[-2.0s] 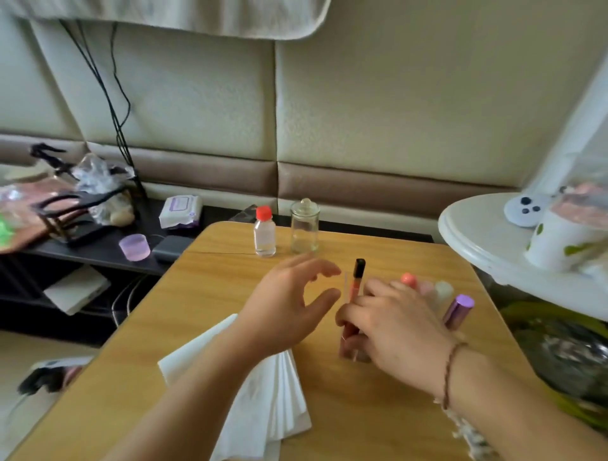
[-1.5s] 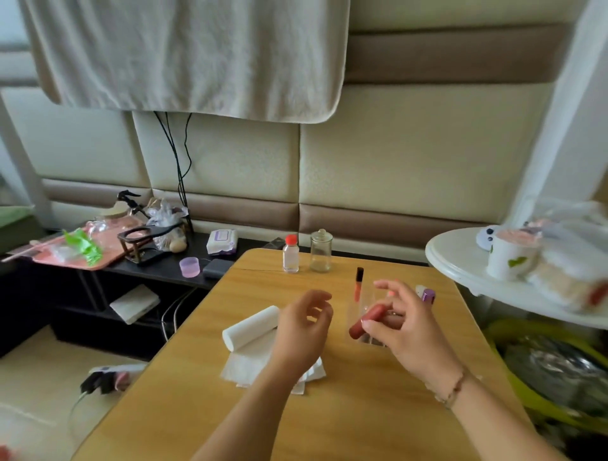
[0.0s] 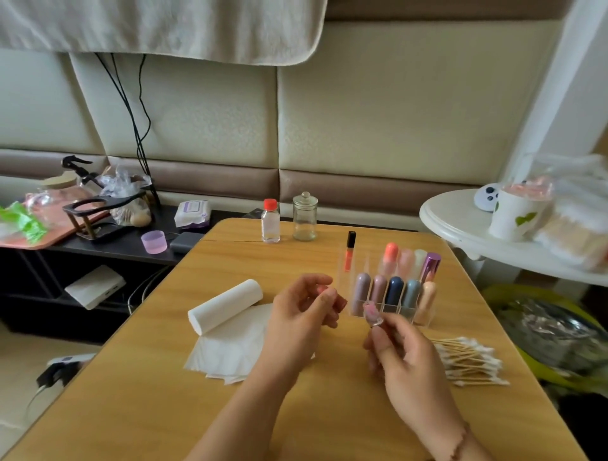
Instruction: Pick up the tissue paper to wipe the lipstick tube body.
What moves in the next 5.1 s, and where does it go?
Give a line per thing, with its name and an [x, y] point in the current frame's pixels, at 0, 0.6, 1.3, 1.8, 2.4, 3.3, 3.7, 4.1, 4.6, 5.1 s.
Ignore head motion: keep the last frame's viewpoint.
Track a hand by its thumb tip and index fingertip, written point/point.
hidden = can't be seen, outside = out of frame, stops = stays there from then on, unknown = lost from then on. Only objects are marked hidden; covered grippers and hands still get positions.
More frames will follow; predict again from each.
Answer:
red lipstick tube: [375, 321] [382, 313] [382, 316] [378, 317] [394, 312] [386, 316] stops
red lipstick cap: [324, 291] [347, 308] [376, 331] stops
white tissue sheet: [231, 344] [231, 344] [276, 337] [306, 359] stops
white tissue roll: [225, 306] [225, 306] [225, 306] [225, 292] [209, 269] [225, 282] [223, 290] [242, 303] [237, 299] [243, 308]
left hand: [333, 292]/[336, 288] [364, 327]/[361, 312] [263, 350]/[266, 355] [221, 274]/[228, 287] [192, 269]/[192, 249] [220, 275]/[223, 276] [227, 297]/[219, 285] [236, 278]/[231, 276] [237, 292]/[227, 273] [241, 312]/[235, 288]
right hand: [368, 325]/[359, 318] [379, 324]/[366, 314] [377, 325]/[367, 310] [375, 328]/[364, 312] [392, 323]/[377, 309] [385, 325]/[370, 316] [384, 325]/[372, 326] [384, 325]/[371, 323] [385, 325]/[370, 315] [383, 325]/[369, 310]

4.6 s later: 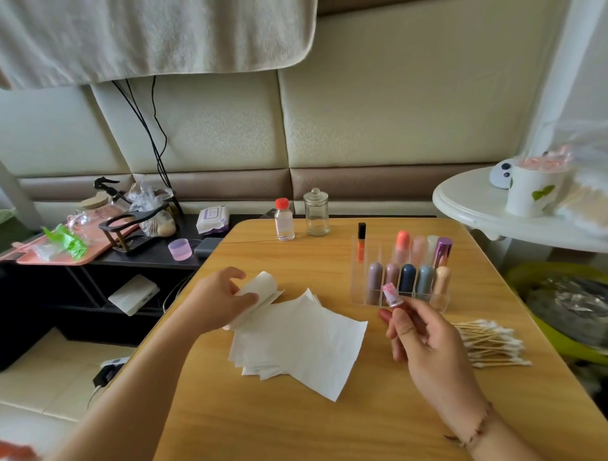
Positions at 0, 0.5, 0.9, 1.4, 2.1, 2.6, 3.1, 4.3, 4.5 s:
red lipstick tube: [395, 300] [395, 302] [395, 301] [416, 287] [382, 303] [367, 298] [365, 299] [365, 298] [370, 309]
white tissue sheet: [323, 346] [323, 346] [327, 352] [357, 323] [372, 335] [380, 326] [382, 331] [383, 340] [367, 329]
left hand: [255, 290]/[245, 272] [260, 307]/[253, 286] [313, 327]/[299, 303] [338, 274]/[342, 293] [382, 306]/[401, 307] [374, 300]/[392, 311] [377, 301]/[392, 305] [377, 307]/[397, 306] [371, 304]/[390, 310]
right hand: [394, 310]/[381, 303] [393, 311]/[379, 297] [395, 312]/[383, 298] [412, 300]/[425, 296] [376, 319]/[391, 313] [373, 316]/[367, 322] [390, 331]/[351, 312] [370, 337]/[348, 330] [398, 328]/[359, 343]

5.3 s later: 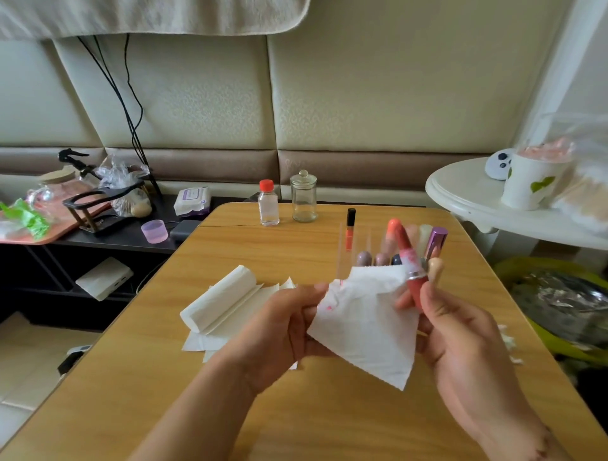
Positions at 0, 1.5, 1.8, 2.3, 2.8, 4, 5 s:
red lipstick tube: [411, 267] [464, 264] [417, 268] [414, 268] [390, 277] [343, 290] [333, 282]
white tissue sheet: [369, 323] [364, 292] [368, 307] [359, 309] [369, 291] [364, 304] [357, 301]
left hand: [324, 285]/[356, 307] [321, 299]/[353, 281] [353, 307]/[361, 278] [334, 302]/[356, 295] [357, 319]/[379, 283] [357, 291]/[377, 281] [347, 289]/[366, 282]
right hand: [435, 288]/[394, 311] [478, 294]/[429, 294] [428, 289]/[394, 303] [426, 285]/[394, 290] [407, 302]/[373, 305] [369, 323]/[362, 360] [361, 322]/[359, 365]

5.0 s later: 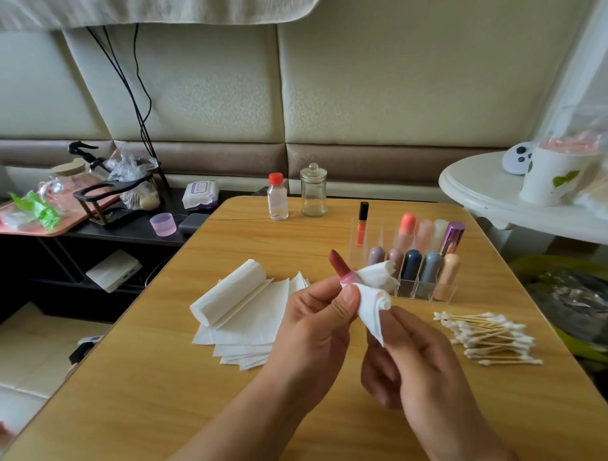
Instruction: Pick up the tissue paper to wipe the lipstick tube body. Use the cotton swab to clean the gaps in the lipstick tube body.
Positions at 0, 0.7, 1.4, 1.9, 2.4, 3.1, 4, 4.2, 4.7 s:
red lipstick tube: [349, 277] [348, 278] [351, 281] [350, 278] [352, 278] [425, 265] [375, 280] [354, 268] [362, 274]
white tissue sheet: [372, 297] [372, 298] [376, 302] [377, 298] [379, 299] [361, 275] [402, 294] [376, 283] [382, 294]
left hand: [363, 285]/[381, 278] [363, 281]/[381, 278] [367, 286]/[383, 285] [362, 285]/[379, 286] [366, 285]/[381, 288] [351, 273]/[377, 267] [374, 296]/[398, 298] [359, 284]/[374, 291] [368, 288]/[380, 300]
right hand: [379, 318]/[374, 363] [381, 319]/[359, 326] [376, 301]/[381, 368] [380, 313]/[357, 337] [377, 294]/[374, 366] [444, 274]/[407, 314] [380, 306]/[358, 335] [435, 283]/[423, 307] [481, 351]/[473, 340]

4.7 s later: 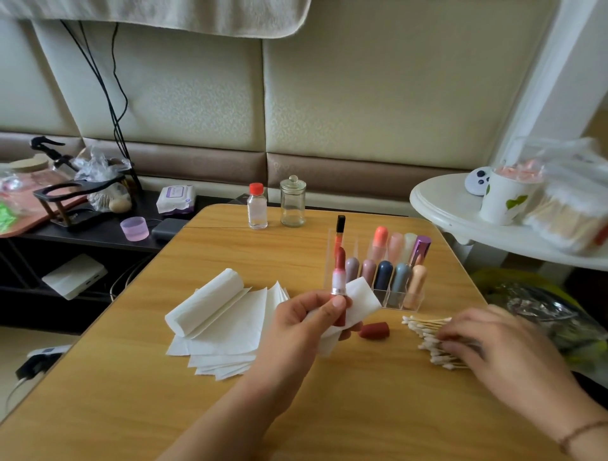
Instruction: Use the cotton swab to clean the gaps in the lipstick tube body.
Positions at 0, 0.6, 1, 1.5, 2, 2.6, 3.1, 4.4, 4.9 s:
red lipstick tube: [339, 285] [341, 287] [345, 290] [352, 296] stops
white tissue sheet: [357, 304] [360, 308] [361, 332] [365, 341] [361, 336] [361, 334] [368, 349] [355, 352] [355, 354]
wooden cotton swab: hidden [414, 310] [377, 297] [375, 297] [373, 299] [373, 298] [377, 298] [387, 304] [390, 304]
left hand: [345, 298]/[355, 310] [344, 302]/[352, 320] [346, 306]/[359, 317] [349, 308]/[364, 325] [364, 320]/[347, 318] [356, 317]/[349, 314] [351, 313]/[371, 325] [359, 317]/[379, 303] [353, 316]/[375, 306]
right hand: [445, 358]/[437, 347] [390, 304]/[384, 310] [373, 299]/[366, 290] [375, 298]/[364, 282] [371, 299]/[364, 286] [372, 298]/[364, 285] [369, 299]/[360, 295] [376, 302]/[370, 291] [379, 301]/[371, 288]

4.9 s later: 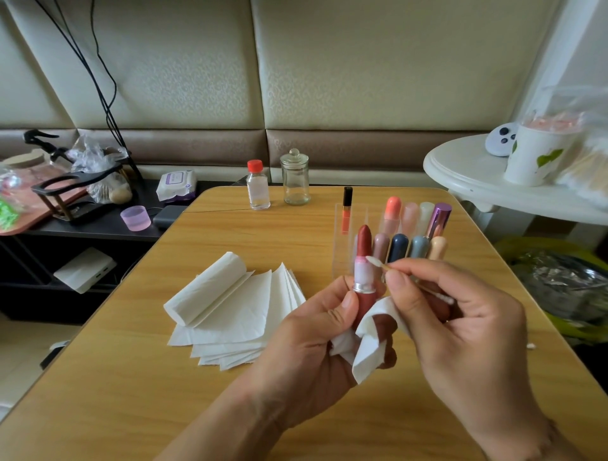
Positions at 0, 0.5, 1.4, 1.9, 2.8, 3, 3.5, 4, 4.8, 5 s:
red lipstick tube: [364, 276] [366, 272] [366, 270] [370, 274] [372, 293] [382, 305] [377, 304] [376, 299] [362, 271] [359, 265]
white tissue sheet: [371, 337] [375, 327] [377, 313] [380, 311] [377, 278] [385, 282] [381, 280] [383, 280] [358, 337] [358, 334]
wooden cotton swab: [409, 280] [419, 276] [424, 277] [426, 280] [437, 262] [420, 288] [416, 292] [417, 292] [407, 283] [411, 291]
left hand: [366, 296]/[391, 283] [373, 297]/[366, 293] [384, 311]/[359, 288] [379, 306]/[358, 290] [355, 290]/[367, 283] [363, 300]/[378, 293] [353, 299]/[368, 288] [364, 289]/[372, 283] [344, 267]/[357, 307] [337, 263]/[355, 311]
right hand: [396, 277]/[386, 263] [403, 275]/[397, 265] [409, 275]/[406, 267] [409, 275]/[409, 265] [449, 270]/[426, 262] [425, 287]/[407, 285] [422, 290]/[402, 292] [412, 288]/[402, 293] [407, 281]/[388, 278] [407, 282]/[388, 290]

